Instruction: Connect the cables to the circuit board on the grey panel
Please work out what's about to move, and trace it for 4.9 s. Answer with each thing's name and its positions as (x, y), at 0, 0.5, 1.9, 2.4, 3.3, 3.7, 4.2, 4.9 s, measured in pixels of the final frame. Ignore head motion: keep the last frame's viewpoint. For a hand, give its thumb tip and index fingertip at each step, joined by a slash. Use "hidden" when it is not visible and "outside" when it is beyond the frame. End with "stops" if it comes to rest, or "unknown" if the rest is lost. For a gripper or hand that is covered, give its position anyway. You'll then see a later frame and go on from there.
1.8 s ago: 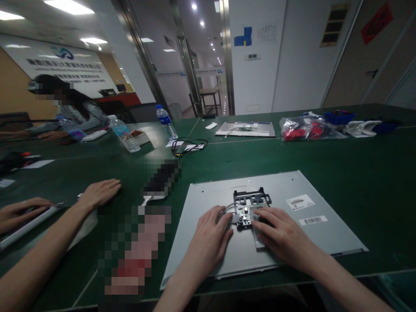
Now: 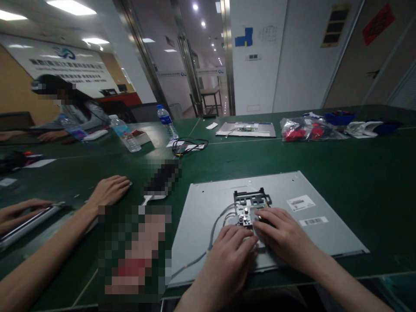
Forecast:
left hand: (252, 251)/(260, 244) (258, 259)/(265, 248) (250, 242)/(258, 233) (250, 242)/(258, 231) (252, 243)/(258, 229) (253, 243)/(259, 227) stops
right hand: (264, 231)/(253, 225) (264, 229)/(254, 221) (261, 231)/(251, 223) (262, 230)/(252, 224) (257, 244)/(257, 246) (257, 243)/(255, 243) (258, 242)/(257, 245) (261, 241)/(260, 245)

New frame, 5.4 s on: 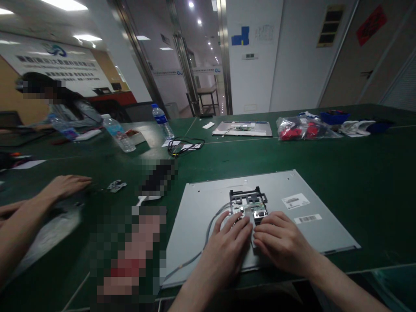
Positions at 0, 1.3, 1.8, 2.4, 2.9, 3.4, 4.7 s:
left hand: (247, 241)/(256, 227) (249, 242)/(257, 227) (250, 242)/(257, 229) (249, 243)/(256, 233) (249, 245)/(257, 228) (248, 242)/(257, 229) (252, 244)/(258, 240)
right hand: (257, 240)/(256, 244) (256, 239)/(249, 238) (255, 240)/(249, 239) (255, 243)/(254, 246) (256, 241)/(254, 244) (259, 236)/(253, 236) (255, 237)/(248, 215)

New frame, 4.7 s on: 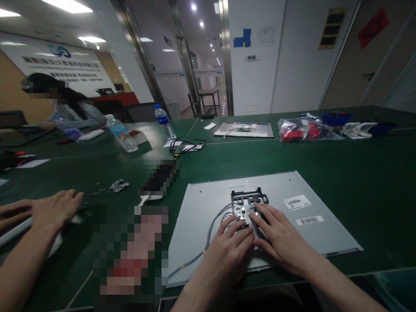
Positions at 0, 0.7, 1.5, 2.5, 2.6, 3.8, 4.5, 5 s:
left hand: (253, 245)/(259, 241) (257, 247)/(259, 244) (248, 242)/(253, 241) (250, 245)/(255, 246) (251, 245)/(255, 246) (249, 243)/(254, 247) (233, 245)/(226, 266) unknown
right hand: (256, 238)/(250, 216) (257, 238)/(249, 216) (257, 238)/(250, 215) (256, 237)/(248, 216) (256, 237)/(247, 218) (260, 234)/(249, 221) (275, 233)/(275, 237) (311, 260)/(316, 271)

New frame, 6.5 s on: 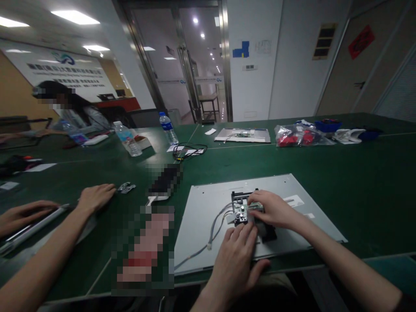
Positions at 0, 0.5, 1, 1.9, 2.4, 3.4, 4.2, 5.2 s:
left hand: (267, 262)/(261, 231) (268, 261)/(263, 233) (264, 259)/(262, 233) (263, 261)/(262, 235) (264, 258)/(261, 229) (265, 256)/(262, 229) (266, 258)/(262, 231) (259, 247)/(262, 232)

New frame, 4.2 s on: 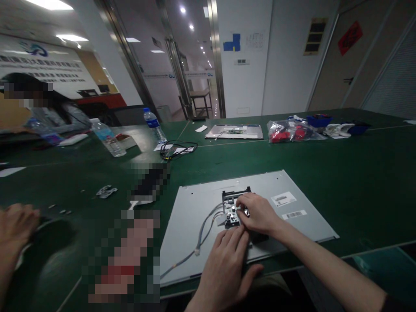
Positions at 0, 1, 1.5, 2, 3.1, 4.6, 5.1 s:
left hand: (257, 265)/(253, 236) (249, 253)/(252, 236) (251, 255)/(255, 238) (251, 255)/(256, 239) (251, 256)/(255, 238) (244, 250)/(247, 237) unknown
right hand: (241, 211)/(237, 208) (245, 213)/(242, 214) (243, 217)/(238, 211) (243, 223)/(236, 213) (243, 222)/(235, 211) (256, 213)/(265, 224) (298, 249)/(291, 227)

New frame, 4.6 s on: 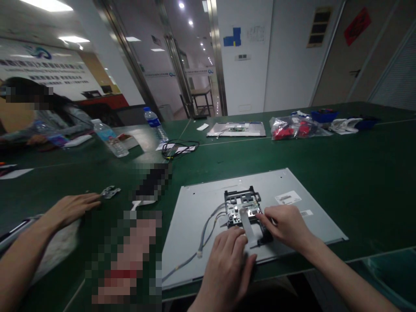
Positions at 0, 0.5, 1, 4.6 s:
grey panel with circuit board: (246, 222) (247, 222) (301, 221) (399, 174)
right hand: (260, 215)/(270, 226) (304, 252)/(296, 229) (344, 242)/(344, 226) unknown

